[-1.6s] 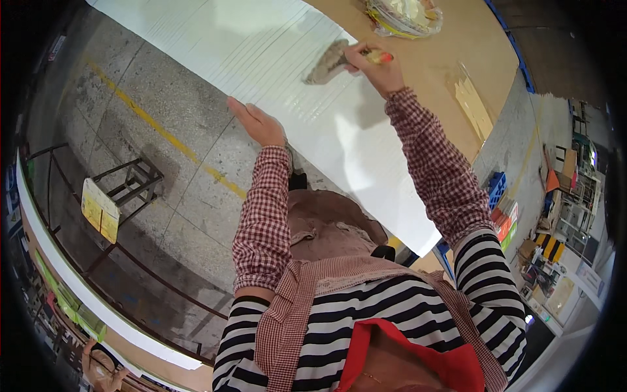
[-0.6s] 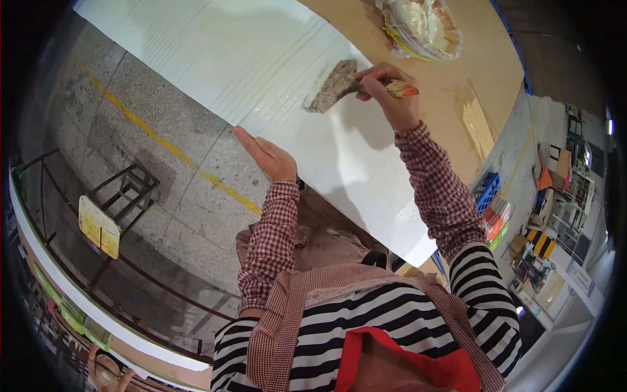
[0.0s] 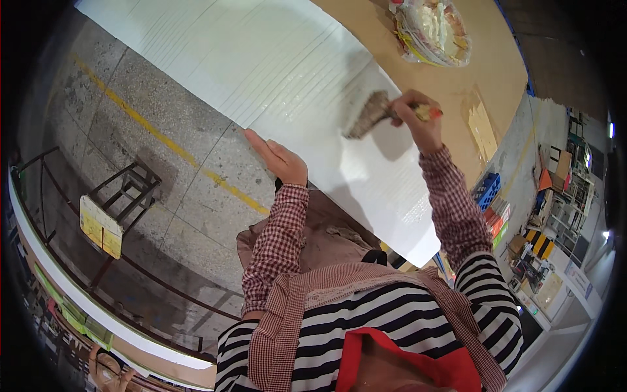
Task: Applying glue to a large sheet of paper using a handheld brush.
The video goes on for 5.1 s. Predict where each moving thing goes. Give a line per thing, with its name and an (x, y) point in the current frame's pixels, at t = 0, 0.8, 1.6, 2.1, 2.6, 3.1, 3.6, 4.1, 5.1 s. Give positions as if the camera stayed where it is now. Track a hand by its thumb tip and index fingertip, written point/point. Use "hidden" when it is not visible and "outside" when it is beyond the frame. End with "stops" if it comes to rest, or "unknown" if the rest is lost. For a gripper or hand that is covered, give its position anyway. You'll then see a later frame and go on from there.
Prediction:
wide glue brush with red-tipped handle: (386, 111) (355, 64) (377, 81) (392, 101) (434, 135) (363, 144) (373, 164) (387, 182) (407, 208)
left hand: (270, 142)/(247, 132) (273, 141)/(250, 132) (271, 140)/(248, 130) (269, 138)/(247, 128) (289, 169)/(268, 157) (310, 167)/(288, 154) (309, 165)/(287, 154) (310, 166)/(288, 154) (339, 196)/(318, 182)
right hand: (396, 101)/(395, 104) (370, 55)/(368, 60) (395, 79)/(391, 82) (411, 100)/(408, 102) (466, 145)/(454, 138) (373, 149)/(370, 146) (381, 171)/(381, 171) (395, 190)/(396, 193) (414, 219)/(416, 220)

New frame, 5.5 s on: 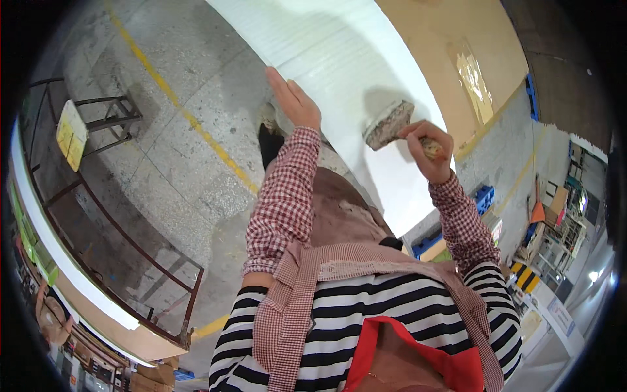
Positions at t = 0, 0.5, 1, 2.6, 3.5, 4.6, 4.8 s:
wide glue brush with red-tipped handle: (404, 131) (327, 20) (395, 55) (410, 58) (419, 99) (431, 101) (396, 14)
right hand: (405, 134)/(407, 134) (332, 21)/(336, 21) (410, 58)/(408, 61) (421, 53)/(412, 56) (433, 96)/(428, 100) (447, 95)/(440, 99) (408, 9)/(401, 12)

